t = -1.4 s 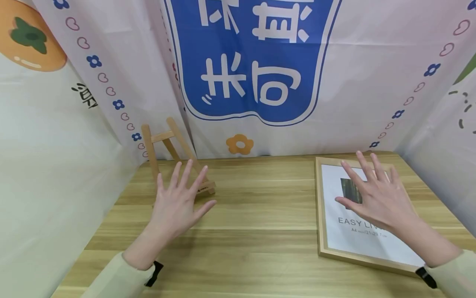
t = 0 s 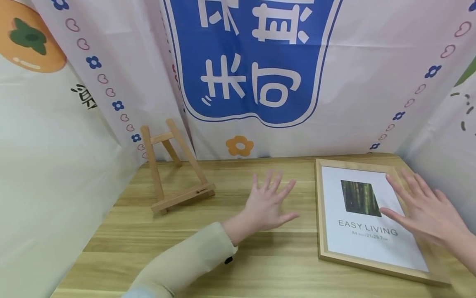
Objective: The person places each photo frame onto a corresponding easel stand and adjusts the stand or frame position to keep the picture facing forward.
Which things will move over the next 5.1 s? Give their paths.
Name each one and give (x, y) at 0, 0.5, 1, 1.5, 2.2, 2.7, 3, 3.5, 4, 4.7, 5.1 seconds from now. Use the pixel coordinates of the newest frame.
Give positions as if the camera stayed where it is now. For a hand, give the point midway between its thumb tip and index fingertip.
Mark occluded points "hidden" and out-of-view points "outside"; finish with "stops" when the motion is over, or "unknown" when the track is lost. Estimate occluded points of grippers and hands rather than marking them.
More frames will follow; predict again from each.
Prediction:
wooden photo frame with forest print: (367, 214) (367, 214) (367, 214) (368, 215) (369, 215) (365, 212) (362, 210) (354, 196) (339, 173) (293, 164) (268, 162)
right hand: (377, 192) (389, 199) (401, 209) (404, 212) (405, 215) (400, 214) (400, 214) (390, 200) (379, 178) (335, 168) (310, 164)

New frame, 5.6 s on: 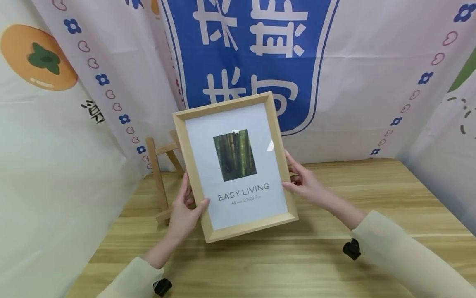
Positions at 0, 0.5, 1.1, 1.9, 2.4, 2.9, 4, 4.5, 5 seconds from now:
wooden photo frame with forest print: (237, 167) (200, 161) (168, 155) (160, 151) (163, 151) (164, 152) (164, 151) (164, 151) (168, 153)
small wooden easel stand: (174, 180) (174, 180) (174, 180) (174, 180) (174, 180) (174, 180) (186, 205) (186, 205) (191, 207)
left hand: (191, 184) (159, 184) (129, 182) (121, 174) (123, 171) (123, 171) (142, 202) (141, 203) (145, 204)
right hand: (276, 166) (242, 157) (212, 146) (202, 147) (202, 147) (201, 147) (210, 176) (209, 177) (214, 178)

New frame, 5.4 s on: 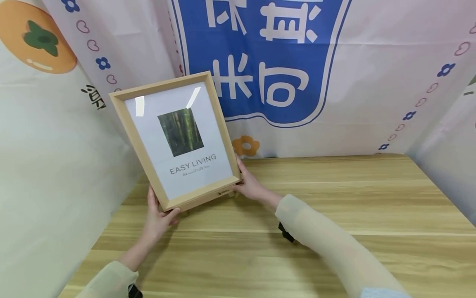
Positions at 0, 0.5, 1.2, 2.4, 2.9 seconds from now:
wooden photo frame with forest print: (182, 142) (205, 142) (247, 139) (284, 138) (283, 138)
small wooden easel stand: (205, 198) (222, 201) (258, 201) (283, 203) (284, 203)
left hand: (159, 196) (178, 195) (213, 189) (239, 182) (239, 182)
right hand: (228, 171) (248, 173) (286, 177) (318, 186) (318, 185)

